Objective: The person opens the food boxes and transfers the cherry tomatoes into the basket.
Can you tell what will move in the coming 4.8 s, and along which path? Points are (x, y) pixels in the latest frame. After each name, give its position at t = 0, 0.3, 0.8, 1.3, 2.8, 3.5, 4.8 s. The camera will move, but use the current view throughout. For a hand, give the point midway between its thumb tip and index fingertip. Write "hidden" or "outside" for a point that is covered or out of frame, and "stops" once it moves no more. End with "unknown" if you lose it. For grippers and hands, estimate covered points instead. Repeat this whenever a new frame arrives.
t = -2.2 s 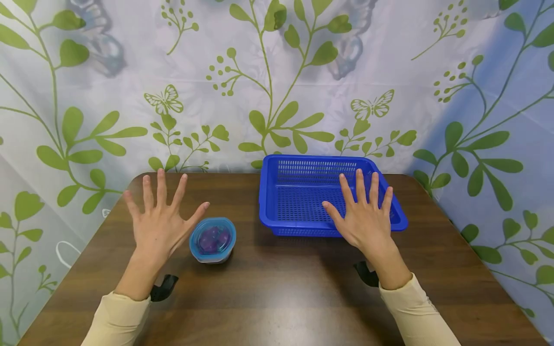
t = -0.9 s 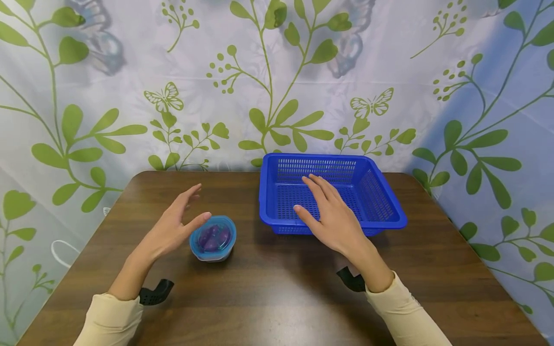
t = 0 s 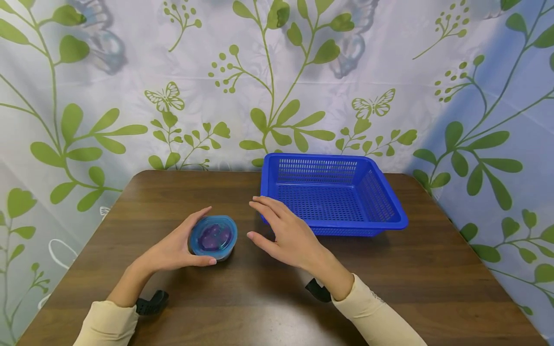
blue plastic lid: (213, 237) (213, 237) (213, 237) (213, 237) (217, 229) (223, 224) (241, 235)
right hand: (253, 220) (235, 236) (225, 252) (226, 256) (226, 246) (237, 231) (257, 238)

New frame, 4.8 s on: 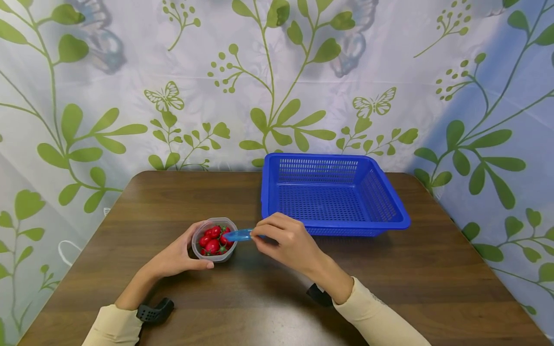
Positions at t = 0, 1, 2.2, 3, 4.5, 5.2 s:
blue plastic lid: (241, 235) (251, 266) (246, 285) stops
right hand: (257, 238) (260, 267) (253, 314) (244, 287) (220, 239) (216, 244)

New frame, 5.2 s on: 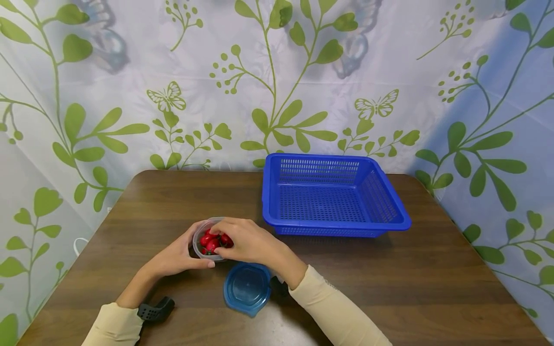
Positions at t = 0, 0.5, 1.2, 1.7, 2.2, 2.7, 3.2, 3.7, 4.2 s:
red cherry tomato: (212, 246) (212, 245) (211, 244) (209, 240) (214, 232) (227, 218) (245, 203) (268, 189) (293, 177)
right hand: (217, 244) (213, 246) (211, 248) (209, 246) (212, 238) (226, 224) (245, 208) (268, 192) (293, 182)

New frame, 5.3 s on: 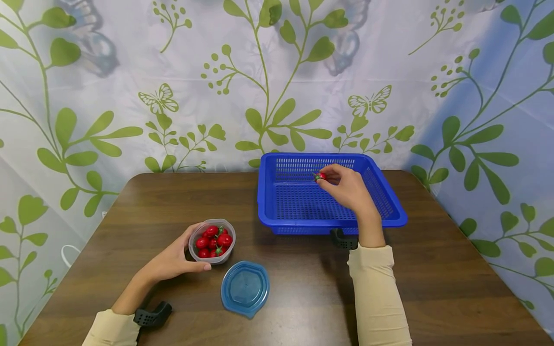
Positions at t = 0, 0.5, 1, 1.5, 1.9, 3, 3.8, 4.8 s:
red cherry tomato: (322, 177) (314, 207) stops
right hand: (323, 179) (325, 180) (318, 176) (305, 173) (286, 179) (242, 207) (224, 227) (220, 242)

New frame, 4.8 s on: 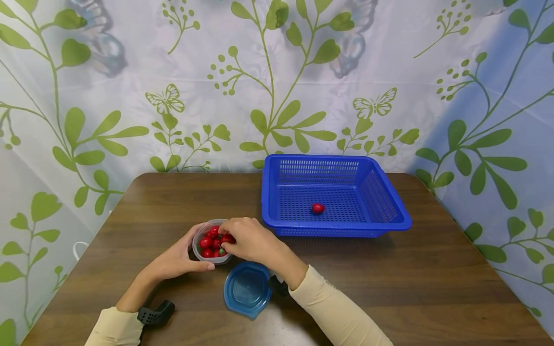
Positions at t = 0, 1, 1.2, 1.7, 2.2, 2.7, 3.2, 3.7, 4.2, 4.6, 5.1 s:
red cherry tomato: (227, 240) (227, 240) (227, 240) (228, 236) (230, 237) (234, 226) (243, 214) (258, 202) (274, 191) (289, 185) (305, 181)
right hand: (224, 242) (224, 243) (224, 242) (225, 237) (227, 237) (232, 226) (241, 215) (257, 202) (276, 192) (291, 185) (307, 179)

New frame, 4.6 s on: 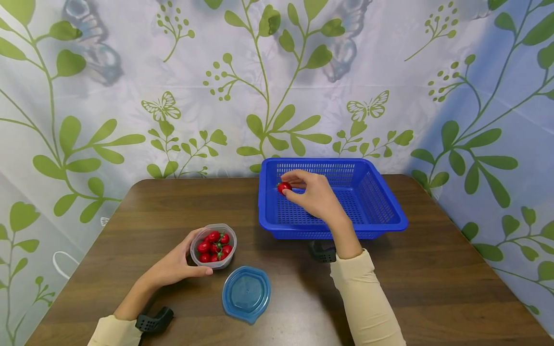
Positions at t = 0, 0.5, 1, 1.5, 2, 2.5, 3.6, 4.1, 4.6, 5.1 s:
red cherry tomato: (284, 187) (299, 184) (310, 182) (317, 183) (318, 185) (279, 199) stops
right hand: (287, 187) (303, 182) (314, 180) (320, 181) (322, 182) (322, 182) (290, 188) (261, 196) (242, 207) (221, 226)

